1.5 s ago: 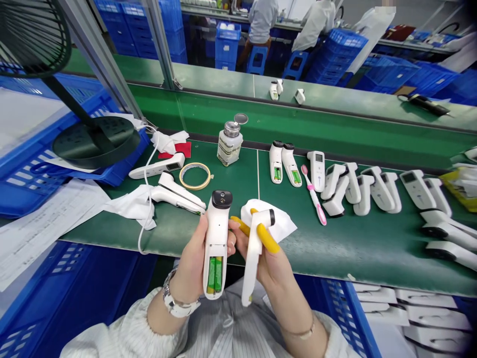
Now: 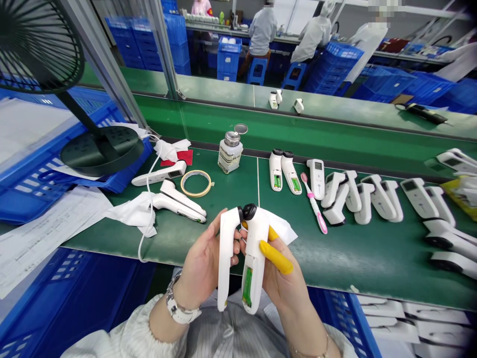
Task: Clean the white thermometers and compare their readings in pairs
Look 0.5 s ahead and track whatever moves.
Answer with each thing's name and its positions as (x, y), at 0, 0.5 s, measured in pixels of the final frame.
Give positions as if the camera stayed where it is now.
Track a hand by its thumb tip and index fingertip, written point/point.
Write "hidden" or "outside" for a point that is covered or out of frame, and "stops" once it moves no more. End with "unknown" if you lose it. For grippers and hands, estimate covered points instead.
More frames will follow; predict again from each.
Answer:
white infrared thermometer: (227, 254) (213, 240)
white infrared thermometer: (254, 259) (291, 235)
left hand: (219, 223)/(233, 214) (228, 242)/(216, 209)
right hand: (264, 237)/(252, 224) (278, 245)/(308, 216)

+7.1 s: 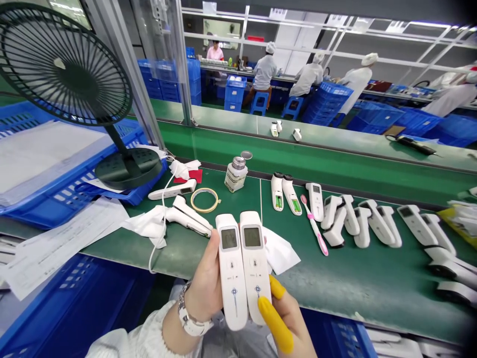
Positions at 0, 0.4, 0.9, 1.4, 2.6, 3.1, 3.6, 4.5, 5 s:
white infrared thermometer: (232, 271) (240, 271) (243, 276) (233, 267) (239, 271) (230, 269) (231, 267) (232, 264) (236, 266)
left hand: (216, 229)/(259, 232) (227, 234)/(260, 235) (237, 248)/(254, 244) (225, 230)/(252, 236) (232, 237)/(250, 240) (222, 228)/(252, 234) (223, 229)/(247, 232) (237, 241)/(231, 222) (238, 241)/(237, 229)
right hand: (260, 300)/(251, 273) (259, 286)/(254, 262) (256, 267)/(249, 252) (255, 298)/(244, 262) (270, 265)/(254, 252) (277, 286)/(260, 266) unknown

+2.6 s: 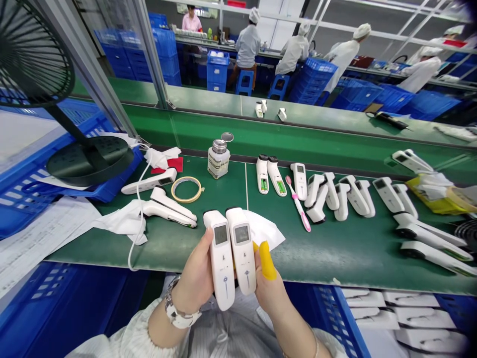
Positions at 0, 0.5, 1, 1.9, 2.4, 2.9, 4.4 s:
white infrared thermometer: (221, 259) (212, 259) (213, 256) (215, 252) (218, 254) (214, 252) (217, 258)
white infrared thermometer: (242, 251) (236, 256) (234, 254) (230, 251) (236, 255) (233, 257) (243, 260)
left hand: (213, 226)/(232, 227) (202, 218)/(234, 220) (204, 218)/(229, 218) (218, 229)/(213, 210) (219, 229)/(220, 216) (216, 230)/(218, 219) (223, 235)/(224, 224)
right hand: (254, 248)/(239, 237) (259, 269)/(243, 252) unknown

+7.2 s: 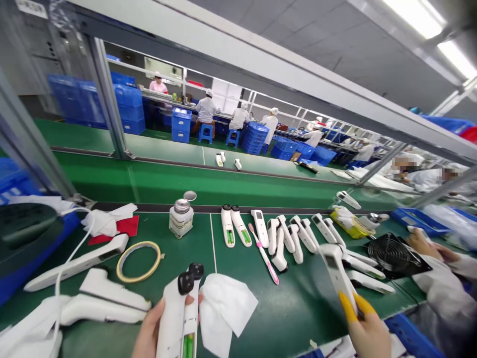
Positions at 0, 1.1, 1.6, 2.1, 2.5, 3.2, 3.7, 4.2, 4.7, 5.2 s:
white infrared thermometer: (172, 318) (163, 342) (162, 346) (161, 346) (162, 349) (161, 347) (160, 345) stops
white infrared thermometer: (191, 313) (171, 327) (170, 331) (170, 347) (175, 346) stops
pair of white infrared thermometers: (339, 278) (307, 304) stops
white cleaning cloth: (226, 310) (203, 248) (181, 219) (176, 255) (179, 320) (189, 309) (192, 309) (198, 286) (193, 299) (195, 295)
left hand: (178, 295)/(190, 288) (160, 302)/(179, 295) (160, 301)/(178, 291) (165, 306)/(181, 290) (179, 332)/(186, 294) (181, 337)/(185, 292) (180, 336)/(186, 292) (179, 335)/(184, 291) (178, 335)/(183, 294) (178, 335)/(181, 301)
right hand: (342, 296)/(344, 294) (208, 234)/(201, 230) (184, 214)/(179, 208) (184, 230)/(175, 227) (179, 301)/(164, 299) (175, 295)/(174, 299) (175, 298)/(176, 302) (184, 278)/(183, 277) (173, 294)/(176, 297) (168, 296)/(167, 297)

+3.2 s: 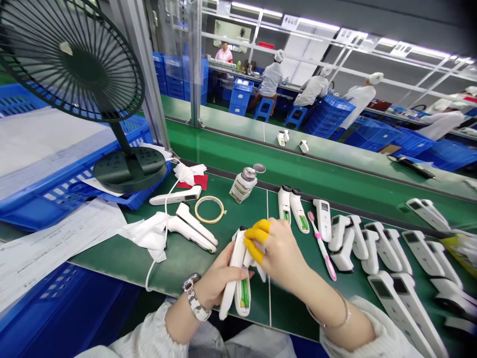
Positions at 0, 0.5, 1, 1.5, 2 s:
white cleaning cloth: (256, 259) (255, 260) (263, 245) (254, 254) (254, 252)
right hand: (246, 243)/(243, 246) (245, 246)/(244, 249) (256, 234)/(253, 233) (244, 242)/(243, 245) (239, 242)/(236, 243)

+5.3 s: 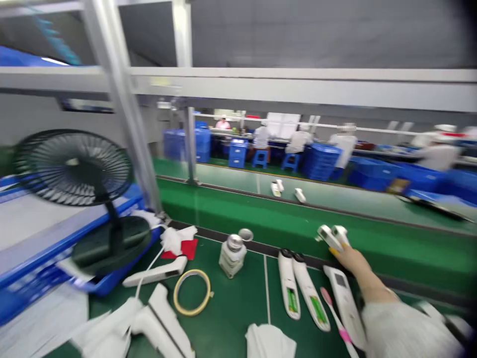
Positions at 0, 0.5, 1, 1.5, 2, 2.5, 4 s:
white infrared thermometer: (329, 239) (302, 289) outside outside outside outside outside
white infrared thermometer: (342, 239) (316, 289) outside outside outside outside outside
white cleaning cloth: (269, 342) (269, 342) (269, 342) (269, 342) (269, 342) (269, 342) outside

